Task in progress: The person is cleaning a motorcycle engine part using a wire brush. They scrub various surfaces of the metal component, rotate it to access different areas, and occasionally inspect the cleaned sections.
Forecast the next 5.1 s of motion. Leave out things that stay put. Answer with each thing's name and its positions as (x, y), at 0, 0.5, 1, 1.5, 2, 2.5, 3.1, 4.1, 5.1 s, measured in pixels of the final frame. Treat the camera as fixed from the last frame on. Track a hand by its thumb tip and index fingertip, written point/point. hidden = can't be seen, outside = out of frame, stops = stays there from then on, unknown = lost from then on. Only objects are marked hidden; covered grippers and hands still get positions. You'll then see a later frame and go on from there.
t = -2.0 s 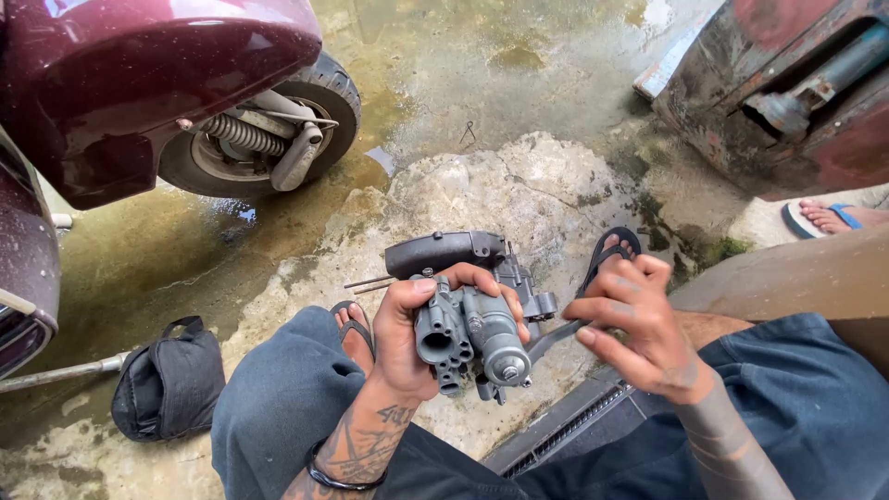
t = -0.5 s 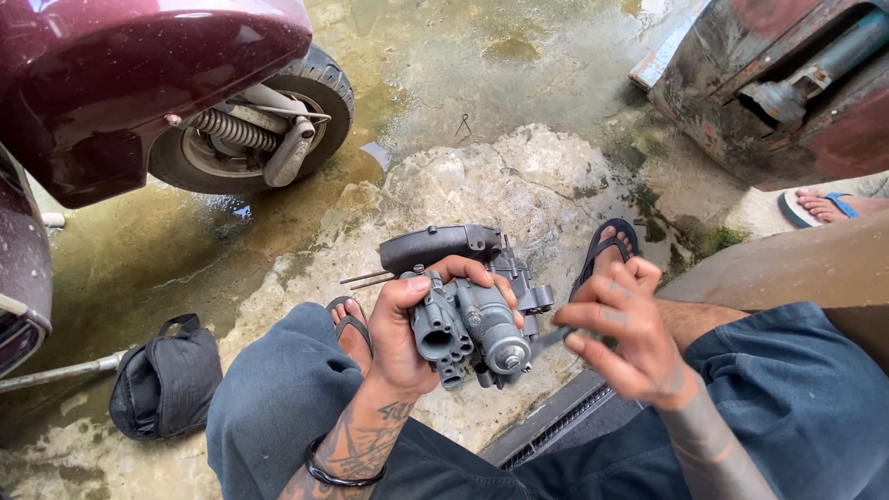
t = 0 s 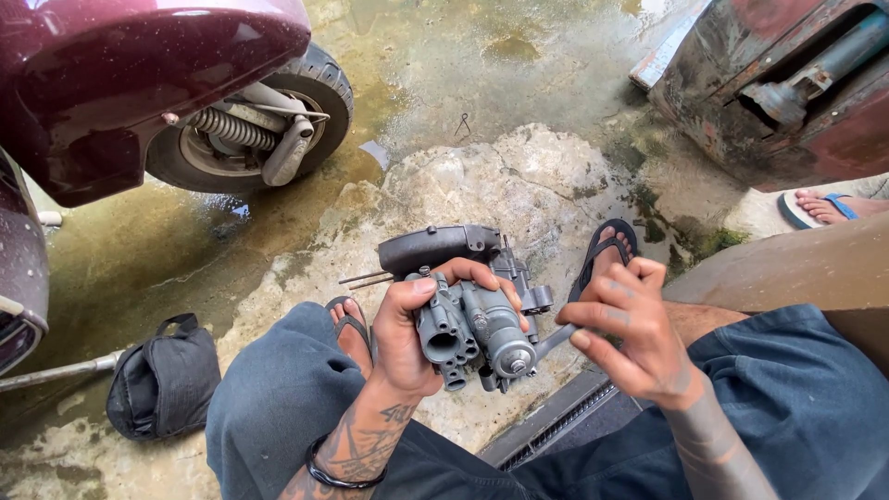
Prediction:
grey metal carburetor: (472, 332) (466, 327) (466, 326) (469, 324) (466, 322) (467, 321) (462, 327) (437, 263) (472, 271)
black-handled wire brush: (569, 331) (571, 330) (562, 341) (561, 345) (554, 353) (557, 352) (569, 306) (559, 313) (565, 299)
left hand: (430, 287)/(500, 287) (421, 283)/(492, 283) (425, 279)/(485, 282) (429, 278)/(485, 281) (425, 279)/(481, 279) (427, 276)/(485, 274) (415, 285)/(484, 282) (385, 247)/(418, 239) (419, 245)/(468, 249)
right hand: (574, 338)/(554, 323) (578, 338)/(556, 321) (573, 345)/(557, 327) (577, 347)/(560, 331) (567, 357)/(548, 337) (568, 355)/(550, 334) (578, 312)/(562, 299) (566, 323)/(557, 314) (570, 308)/(563, 300)

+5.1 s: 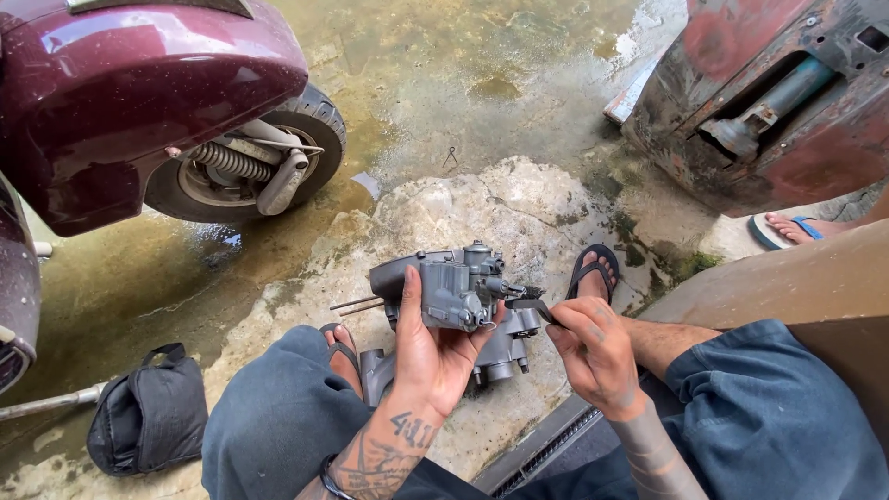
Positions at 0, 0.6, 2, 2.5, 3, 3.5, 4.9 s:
grey metal carburetor: (460, 289) (465, 283) (476, 289) (480, 291) (481, 293) (489, 296) (499, 305)
black-handled wire brush: (547, 314) (539, 328) (537, 352) (561, 314) (556, 333) (562, 319) (558, 339)
left hand: (409, 265)/(456, 269) (420, 272)/(453, 266) (448, 279)/(494, 285) (450, 282)/(492, 297) (452, 283)/(498, 294) (461, 286)/(498, 302) (495, 303)/(494, 303)
right hand: (553, 322)/(546, 315) (542, 340)/(533, 322) (542, 363)/(536, 353) (569, 321)/(567, 309) (568, 341)/(563, 328) (578, 328)/(568, 313) (568, 342)/(564, 330)

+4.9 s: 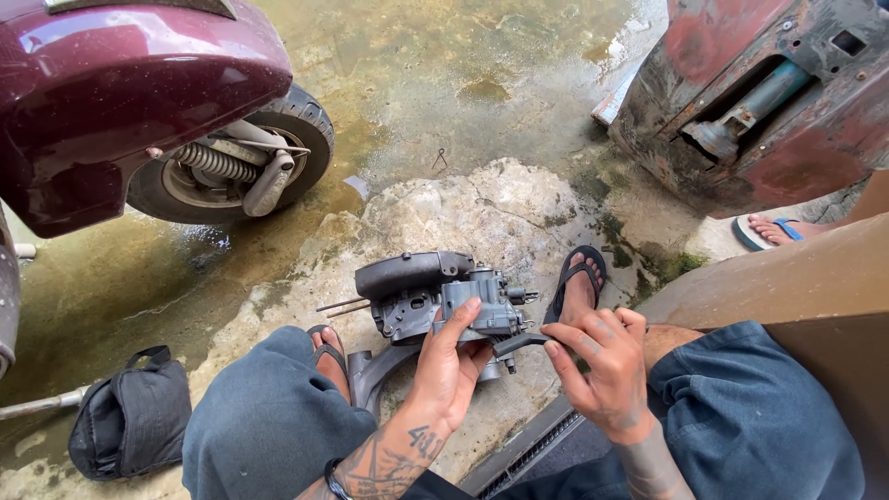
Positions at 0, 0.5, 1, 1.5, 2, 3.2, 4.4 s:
grey metal carburetor: (481, 306) (482, 306) (493, 329) (476, 349) (430, 329) (423, 264) (441, 301)
black-handled wire brush: (538, 339) (518, 352) (579, 355) (601, 337) (529, 283) (494, 178) (475, 216)
left hand: (476, 304)/(477, 304) (475, 306)/(460, 282) (493, 340)/(484, 292) (474, 363)/(477, 303) (422, 327)/(428, 304) (382, 222)/(420, 216) (412, 260)/(447, 254)
right hand: (547, 342)/(544, 330) (519, 360)/(518, 342) (592, 346)/(609, 354) (599, 338)/(646, 333) (519, 256)/(552, 263) (470, 157)/(507, 168) (447, 212)/(488, 211)

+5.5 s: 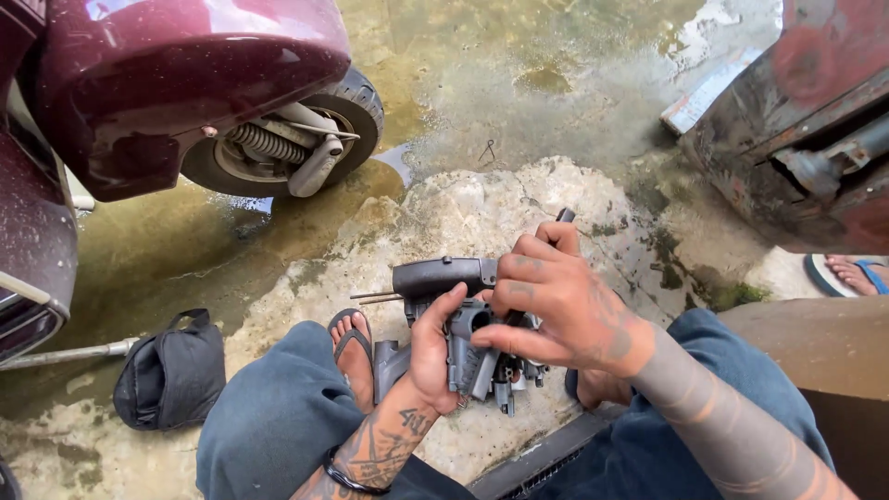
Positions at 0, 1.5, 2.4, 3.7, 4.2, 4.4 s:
black-handled wire brush: (517, 317) (547, 315) (511, 331) (508, 338) (500, 335) (513, 297)
left hand: (461, 286)/(489, 297) (465, 287)/(504, 307) (463, 288)/(506, 306) (458, 286)/(497, 300) (452, 289)/(491, 302) (455, 291)/(502, 305)
right hand: (473, 340)/(505, 317) (489, 330)/(531, 309) (483, 335)/(534, 312) (481, 347)/(515, 329) (479, 331)/(517, 313) (487, 301)/(524, 288)

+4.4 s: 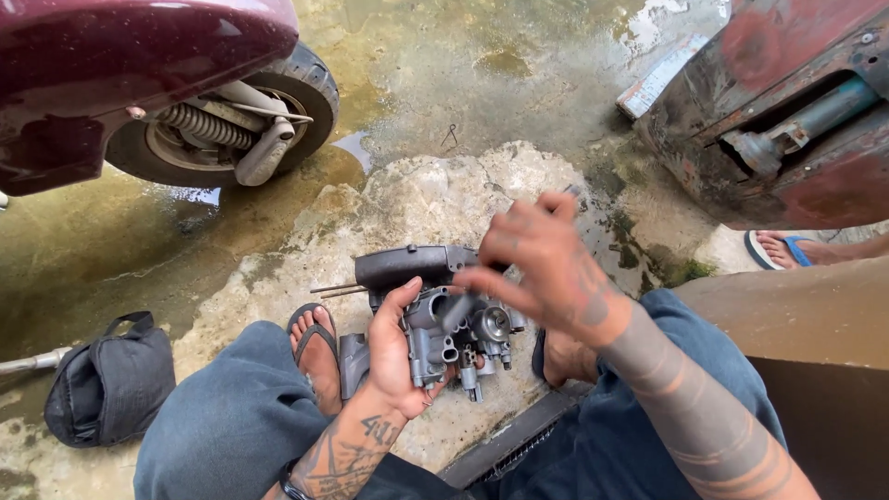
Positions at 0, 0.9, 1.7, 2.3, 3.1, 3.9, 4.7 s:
grey metal carburetor: (454, 337) (461, 341) (467, 353) (464, 351) (462, 351) (460, 347) (442, 324)
black-handled wire brush: (479, 285) (490, 280) (501, 294) (500, 315) (525, 298) (529, 292) (560, 249)
left hand: (420, 281)/(469, 293) (427, 285)/(468, 293) (439, 292)/(480, 300) (437, 290)/(479, 301) (427, 297)/(476, 304) (425, 290)/(475, 302) (391, 284)/(446, 280)
right hand: (454, 291)/(490, 275) (467, 287)/(499, 272) (469, 302)/(503, 285) (467, 328)/(506, 304) (489, 315)/(528, 299) (491, 298)/(536, 290) (523, 255)/(558, 257)

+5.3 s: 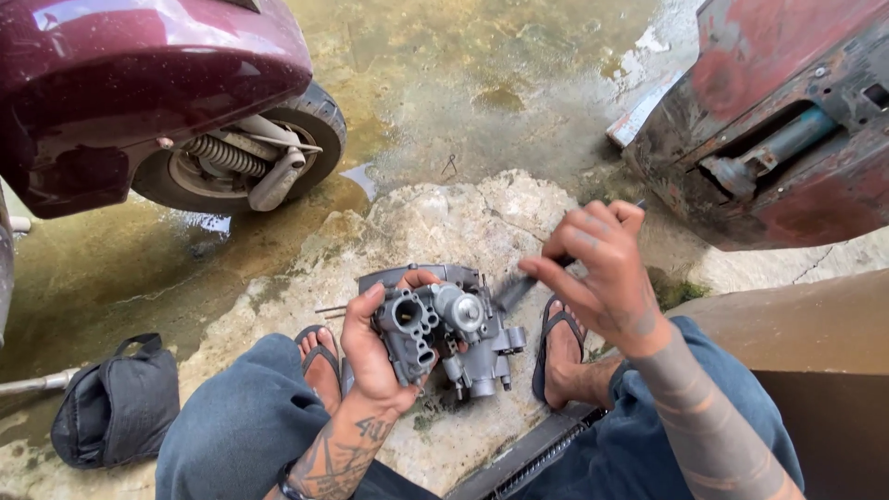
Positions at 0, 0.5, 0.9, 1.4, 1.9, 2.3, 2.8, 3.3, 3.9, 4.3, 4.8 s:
grey metal carburetor: (428, 324) (438, 333) (440, 339) (436, 338) (455, 349) (455, 352) (459, 351) (460, 352) (466, 361) (464, 382) (474, 373)
black-handled wire brush: (550, 267) (541, 281) (552, 279) (539, 281) (542, 283) (524, 300) (539, 267) (543, 271) (540, 274) (538, 301) (529, 318)
left hand: (378, 287)/(432, 281) (398, 294)/(445, 289) (396, 299)/(445, 294) (394, 298)/(441, 292) (421, 307)/(462, 305) (421, 307)/(467, 310) (423, 303)/(469, 306) (457, 353)/(475, 323) (475, 401)/(462, 292) (483, 424)/(455, 309) (494, 412)/(446, 299)
right hand: (520, 268)/(553, 271) (515, 286)/(540, 280) (524, 279)/(551, 279) (512, 280)/(538, 279) (508, 286)/(544, 282) (490, 310)/(527, 297) (505, 265)/(539, 273) (506, 269)/(543, 279) (505, 262)/(539, 280) (495, 293)/(536, 307) (486, 305)/(527, 317)

